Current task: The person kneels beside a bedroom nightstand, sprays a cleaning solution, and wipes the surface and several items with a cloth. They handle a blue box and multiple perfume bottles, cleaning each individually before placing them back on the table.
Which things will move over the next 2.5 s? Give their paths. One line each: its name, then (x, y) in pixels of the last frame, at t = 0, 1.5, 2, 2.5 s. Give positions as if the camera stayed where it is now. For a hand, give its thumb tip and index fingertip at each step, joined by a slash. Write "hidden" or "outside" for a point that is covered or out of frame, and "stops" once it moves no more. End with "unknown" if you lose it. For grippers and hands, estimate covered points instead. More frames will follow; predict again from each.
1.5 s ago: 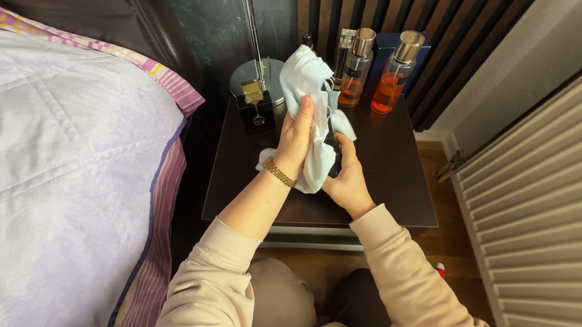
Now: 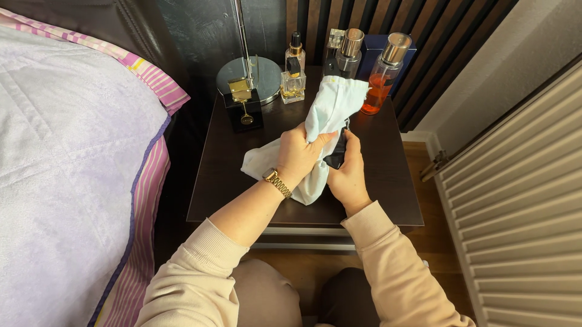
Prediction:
light blue cleaning cloth: (318, 134) (302, 123) (292, 125) (284, 110)
dark blue glass perfume bottle: (337, 148) (325, 135) (314, 122) (315, 125)
left hand: (332, 134)/(319, 131) (316, 115)/(308, 100) (283, 106)/(293, 107) (278, 102)/(289, 86)
right hand: (317, 159)/(340, 129) (305, 168)/(333, 134) (303, 166)/(331, 135) (309, 191)/(303, 160)

